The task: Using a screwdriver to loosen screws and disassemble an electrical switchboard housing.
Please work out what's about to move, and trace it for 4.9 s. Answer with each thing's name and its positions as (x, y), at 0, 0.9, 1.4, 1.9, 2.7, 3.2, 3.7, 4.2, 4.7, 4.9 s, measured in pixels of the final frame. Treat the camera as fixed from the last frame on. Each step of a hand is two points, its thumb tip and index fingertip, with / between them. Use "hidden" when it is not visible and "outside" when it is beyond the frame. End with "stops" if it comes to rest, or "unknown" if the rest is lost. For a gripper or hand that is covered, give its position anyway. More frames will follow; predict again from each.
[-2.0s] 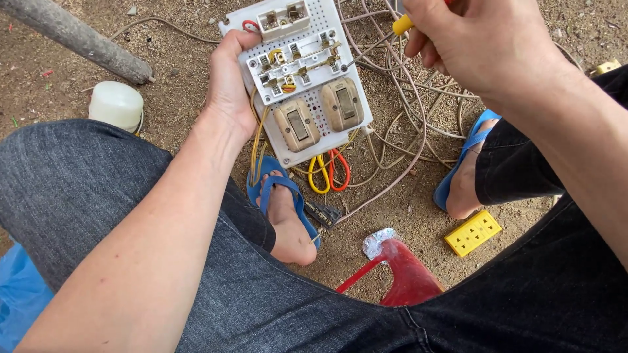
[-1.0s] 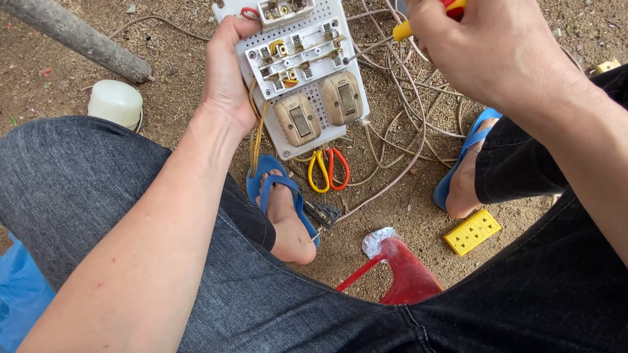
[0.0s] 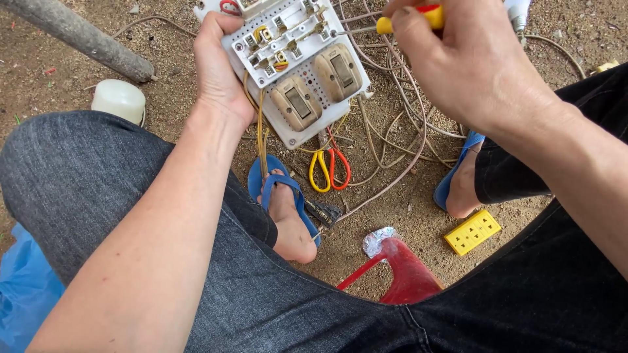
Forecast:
white electrical switchboard: (286, 54) (297, 75) (300, 77) (300, 80) (298, 79) (302, 85) stops
yellow and red screwdriver: (394, 24) (403, 32) (397, 40) (391, 45) (394, 49) (397, 37) (392, 50) stops
left hand: (232, 20)/(272, 6) (253, 44)/(283, 37) (255, 46)/(284, 41) (255, 49)/(283, 47) (255, 49)/(284, 44) (257, 49)/(283, 49) (262, 52)/(290, 52) stops
right hand: (403, 13)/(387, 20) (420, 13)/(417, 12) (427, 23)/(411, 25) (411, 42)/(403, 19) (413, 27)/(408, 22) (403, 7)/(404, 20) (404, 43)/(388, 45) (396, 50)/(384, 47) (393, 45)/(388, 41) (383, 32)/(391, 37)

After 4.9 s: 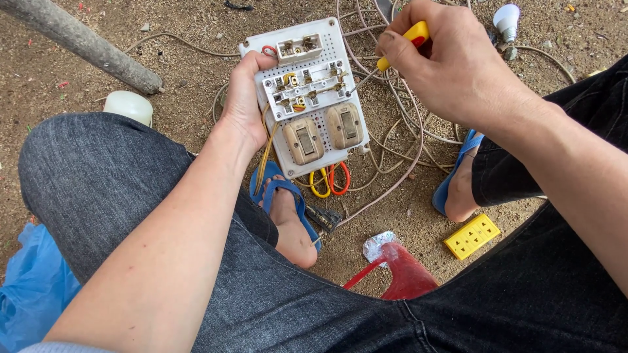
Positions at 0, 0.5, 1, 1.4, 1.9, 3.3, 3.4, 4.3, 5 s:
white electrical switchboard: (305, 95) (306, 94) (304, 86) (303, 86) (304, 86) (292, 99) (293, 102) (298, 109) (300, 128)
yellow and red screwdriver: (390, 57) (390, 58) (395, 43) (387, 52) (389, 58) (380, 81) (379, 84) (381, 103) (369, 120)
left hand: (266, 60)/(295, 58) (267, 59)/(294, 57) (262, 51)/(284, 49) (260, 54)/(287, 49) (263, 54)/(292, 47) (259, 66)/(282, 61) (261, 68)/(280, 64) (280, 75)/(285, 80) (283, 94)/(287, 98)
right hand: (384, 41)/(392, 46) (388, 45)/(394, 43) (407, 31)/(400, 33) (384, 26)/(391, 49) (395, 31)/(398, 43) (397, 77)/(383, 71) (396, 78)/(382, 69) (384, 109)/(376, 104) (369, 121)/(364, 115)

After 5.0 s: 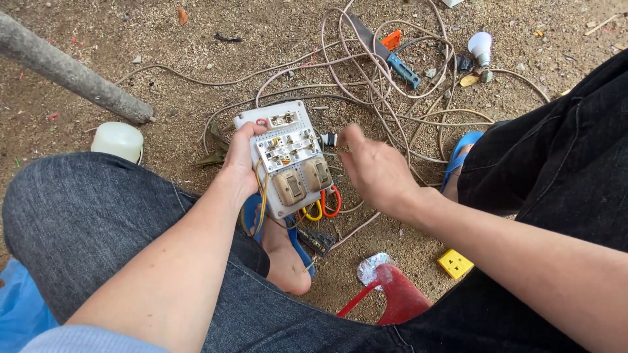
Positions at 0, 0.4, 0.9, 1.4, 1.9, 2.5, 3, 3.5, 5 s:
white electrical switchboard: (285, 157) (288, 160) (287, 154) (284, 157) (286, 158) (287, 154) (287, 152) (288, 153) (273, 117)
yellow and red screwdriver: (347, 149) (352, 141) (345, 133) (340, 140) (350, 138) (348, 136) (348, 136) (355, 133) (367, 89)
left hand: (265, 126)/(271, 129) (270, 128)/(276, 131) (263, 122)/(268, 125) (262, 126)/(269, 130) (264, 126)/(273, 129) (266, 122)/(273, 124) (267, 120)/(273, 123) (264, 121)/(273, 123) (228, 99)/(253, 90)
right hand: (348, 151)/(343, 145) (353, 133)/(355, 127) (344, 119)/(347, 124) (349, 135)/(344, 129) (359, 127)/(355, 120) (354, 130)/(351, 116) (357, 130)/(350, 118) (364, 113)/(360, 111) (372, 88)/(370, 81)

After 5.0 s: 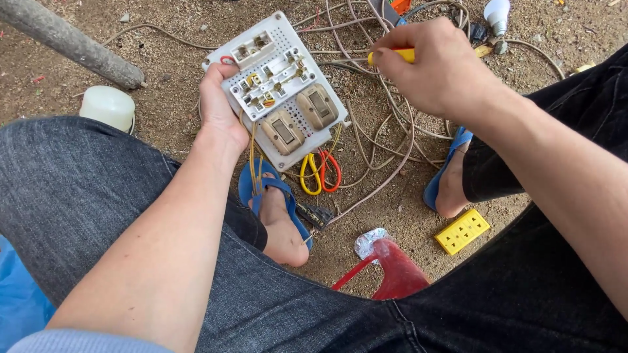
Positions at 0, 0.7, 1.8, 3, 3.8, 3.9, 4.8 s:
white electrical switchboard: (277, 89) (287, 101) (284, 91) (285, 88) (285, 103) (286, 104) (284, 98)
yellow and red screwdriver: (381, 58) (368, 87) (372, 80) (372, 79) (358, 94) (361, 94) (363, 123)
left hand: (230, 66)/(256, 60) (245, 73)/(262, 72) (249, 64)/(275, 57) (249, 62)/(273, 54) (254, 71)/(278, 66) (256, 72)/(278, 71) (257, 68)/(279, 64)
right hand: (386, 56)/(384, 50) (378, 77)/(375, 91) (379, 78)/(373, 76) (380, 61)/(382, 75) (358, 91)/(352, 89) (363, 95)/(355, 90) (363, 118)/(363, 146)

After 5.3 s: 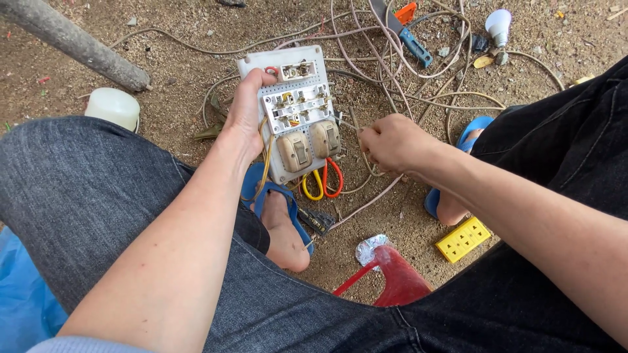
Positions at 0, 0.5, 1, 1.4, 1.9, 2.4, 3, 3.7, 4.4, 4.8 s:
white electrical switchboard: (290, 112) (293, 117) (295, 113) (298, 118) (296, 123) (294, 131) (294, 119) (286, 93) (286, 97) (286, 99)
left hand: (275, 77)/(279, 78) (282, 83)/(279, 83) (281, 79)/(281, 81) (282, 84)/(284, 83) (277, 88)/(281, 88) (277, 97)/(281, 98) (277, 85)/(280, 87) (258, 65)/(265, 64) (259, 62)/(266, 65) (260, 69)/(266, 69)
right hand: (367, 136)/(366, 153) (367, 143)/(372, 153) (370, 115)/(364, 146) (361, 145)/(368, 156) (364, 134)/(377, 142) (357, 136)/(370, 154) (368, 133)/(367, 159) (363, 103)/(348, 124) (359, 130)/(375, 131) (363, 139)/(371, 133)

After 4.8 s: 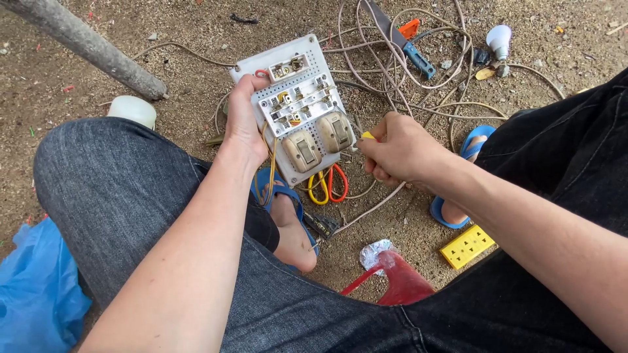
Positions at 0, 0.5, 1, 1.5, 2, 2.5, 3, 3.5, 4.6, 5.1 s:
white electrical switchboard: (293, 108) (292, 106) (295, 110) (296, 108) (298, 113) (306, 125) (300, 115) (298, 118) (293, 99) (294, 97)
yellow and red screwdriver: (368, 136) (370, 125) (370, 127) (370, 124) (371, 128) (374, 145) (379, 141) (377, 135) (378, 132) (384, 117)
left hand: (269, 79)/(275, 78) (270, 74)/(274, 76) (268, 83)/(271, 82) (271, 80)/(274, 79) (279, 83)/(284, 83) (294, 94)/(294, 92) (281, 86)/(282, 85) (282, 86)/(283, 87) (260, 75)/(279, 68) (261, 75)/(280, 66)
right hand: (369, 147)/(377, 141) (362, 111)/(349, 127) (363, 113)/(353, 128) (364, 110)/(355, 122) (366, 116)/(358, 126) (371, 155)/(373, 175) (374, 129)/(352, 155) (375, 134)/(381, 140) (372, 121)/(366, 136) (388, 125)/(395, 127)

